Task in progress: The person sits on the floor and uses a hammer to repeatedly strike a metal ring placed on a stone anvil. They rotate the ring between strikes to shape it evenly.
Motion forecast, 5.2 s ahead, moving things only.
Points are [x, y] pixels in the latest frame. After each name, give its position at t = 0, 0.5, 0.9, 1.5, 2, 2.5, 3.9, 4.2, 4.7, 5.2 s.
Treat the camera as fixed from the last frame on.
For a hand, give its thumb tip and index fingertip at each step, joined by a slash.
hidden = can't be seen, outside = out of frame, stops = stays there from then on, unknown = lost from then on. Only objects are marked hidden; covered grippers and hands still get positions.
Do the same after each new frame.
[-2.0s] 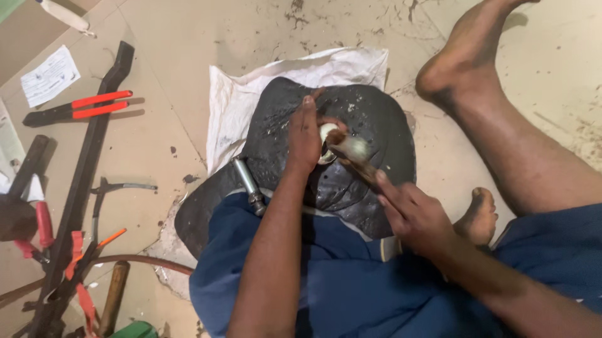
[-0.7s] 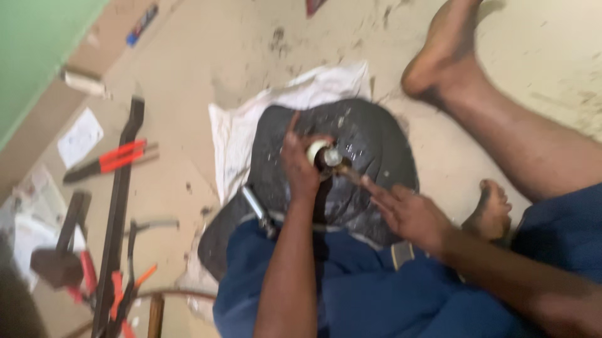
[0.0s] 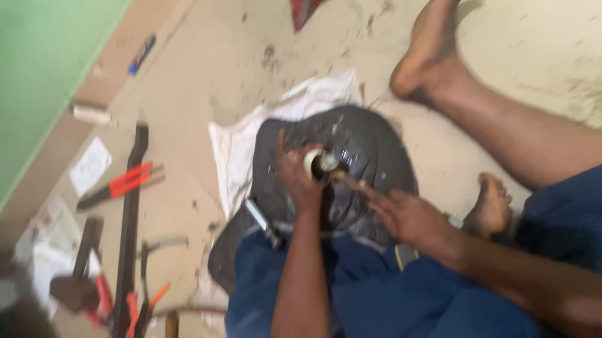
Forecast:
wooden-handled hammer: [350, 182] [356, 180] [347, 186] [349, 192] [358, 167] [360, 174] [359, 172] [350, 179] [354, 168] [354, 184]
shiny metal ring: [317, 166] [323, 162] [318, 174] [317, 183] [319, 159] [315, 173] [326, 158] [317, 167] [319, 166] [326, 163]
left hand: [285, 142]/[287, 119] [289, 147]/[322, 143] [294, 143]/[304, 129] [286, 150]/[305, 140] [284, 154]/[291, 141] [287, 143]/[311, 142] [304, 150]/[295, 132] [281, 136]/[306, 128] [291, 147]/[300, 132] [302, 147]/[290, 130]
right hand: [379, 207]/[368, 185] [380, 207]/[364, 177] [377, 206]/[362, 177] [379, 212]/[367, 185] [380, 207]/[377, 194] [386, 205]/[378, 179] [383, 208]/[371, 178] [379, 208]/[364, 178] [383, 202]/[371, 174] [380, 219]/[366, 191]

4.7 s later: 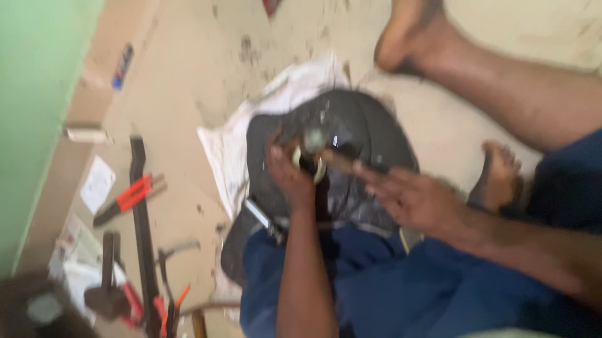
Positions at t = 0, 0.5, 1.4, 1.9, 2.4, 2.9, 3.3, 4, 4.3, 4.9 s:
wooden-handled hammer: [342, 163] [348, 177] [340, 169] [356, 158] [346, 178] [344, 172] [345, 176] [338, 179] [343, 172] [348, 159]
left hand: [278, 148]/[287, 131] [287, 148]/[275, 131] [285, 148]/[281, 129] [277, 146]/[299, 133] [272, 149]/[288, 135] [273, 138]/[291, 124] [275, 143]/[292, 129] [266, 140]/[291, 129] [271, 146]/[288, 133] [276, 157]/[285, 142]
right hand: [377, 194]/[359, 168] [379, 209]/[361, 182] [375, 203]/[355, 173] [378, 193]/[365, 167] [375, 195]/[359, 171] [383, 203]/[364, 181] [378, 205]/[358, 174] [371, 205]/[354, 179] [378, 206]/[357, 177] [375, 200]/[368, 184]

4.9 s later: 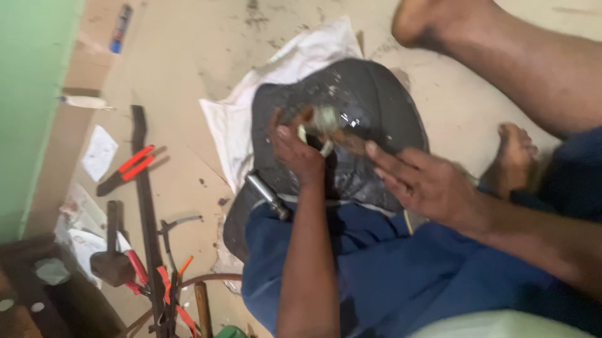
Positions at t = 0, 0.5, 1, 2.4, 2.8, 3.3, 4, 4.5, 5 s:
wooden-handled hammer: [355, 145] [343, 154] [350, 154] [351, 164] [356, 148] [354, 161] [354, 155] [360, 149] [352, 158]
shiny metal ring: [315, 139] [305, 158] [315, 137] [314, 150] [310, 153] [316, 144] stops
left hand: [280, 140]/[290, 125] [274, 127]/[290, 111] [289, 132]/[287, 112] [285, 119]/[285, 100] [278, 120]/[297, 106] [299, 133]/[292, 116] [280, 113]/[302, 104] [286, 138]/[294, 123] [290, 128]/[275, 107]
right hand: [381, 188]/[374, 171] [380, 192]/[366, 162] [381, 187]/[363, 157] [384, 181]/[365, 151] [387, 191]/[376, 160] [388, 189]/[373, 170] [388, 184]/[377, 158] [390, 187]/[385, 173] [392, 181]/[372, 153]

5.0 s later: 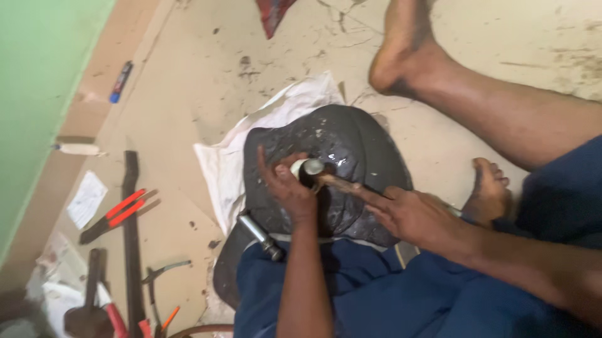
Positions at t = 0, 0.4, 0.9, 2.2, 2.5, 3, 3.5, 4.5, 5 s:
wooden-handled hammer: [341, 185] [357, 182] [321, 183] [323, 191] [325, 184] [337, 181] [336, 177] [339, 171] [340, 180]
shiny metal ring: [307, 176] [287, 182] [288, 182] [287, 179] [290, 183] [295, 172] [301, 180] [297, 178] [308, 164]
left hand: [282, 157]/[268, 138] [253, 152]/[278, 142] [261, 153]/[272, 140] [251, 155]/[253, 135] [259, 148]/[280, 140] [272, 164]/[279, 144] [269, 148]/[292, 137] [267, 147]/[289, 139] [279, 154]/[289, 140]
right hand: [380, 206]/[360, 180] [367, 206]/[363, 164] [345, 207]/[326, 179] [351, 213]/[329, 189] [356, 214]/[338, 182] [362, 215]/[345, 188] [367, 209]/[352, 175] [371, 208]/[359, 174] [368, 210]/[349, 179]

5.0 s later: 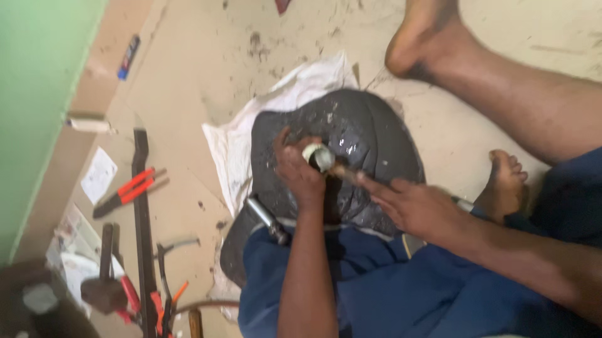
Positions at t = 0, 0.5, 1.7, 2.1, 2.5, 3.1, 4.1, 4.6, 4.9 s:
wooden-handled hammer: [348, 177] [353, 176] [342, 193] [343, 173] [349, 165] [350, 177] [347, 169] [346, 183] [347, 180]
shiny metal ring: [316, 161] [318, 163] [311, 184] [305, 174] [309, 164] [316, 163] [310, 165] [311, 172] [311, 167]
left hand: [286, 151]/[297, 136] [277, 146]/[291, 131] [277, 153]/[299, 136] [270, 151]/[290, 134] [283, 160]/[305, 144] [276, 146]/[286, 128] [286, 157]/[303, 141] [272, 140]/[296, 131] [279, 152]/[307, 142]

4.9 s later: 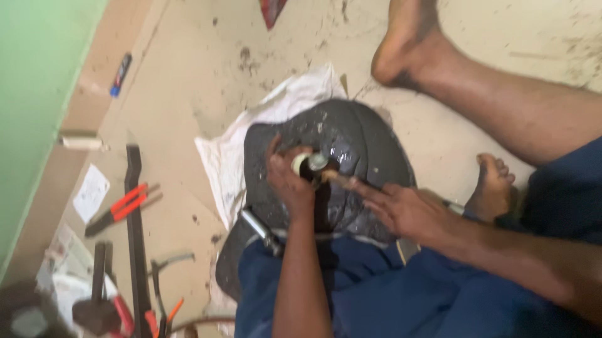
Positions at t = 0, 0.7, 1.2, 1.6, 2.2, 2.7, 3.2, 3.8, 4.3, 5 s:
wooden-handled hammer: [342, 181] [339, 187] [350, 166] [336, 174] [348, 167] [336, 187] [342, 174] [343, 180] [343, 183] [337, 180]
left hand: [274, 155]/[302, 145] [275, 150]/[269, 131] [270, 153]/[285, 137] [273, 155]/[270, 135] [268, 153]/[282, 136] [271, 148]/[278, 129] [274, 157]/[283, 141] [270, 150]/[282, 135] [282, 156]/[298, 145] [268, 144]/[286, 131]
right hand: [370, 206]/[353, 179] [370, 205]/[351, 175] [366, 203]/[352, 174] [366, 205]/[349, 174] [369, 201]/[352, 172] [369, 205]/[349, 175] [372, 211]/[355, 182] [376, 213]/[361, 194] [371, 203]/[350, 173] [372, 206]/[353, 177]

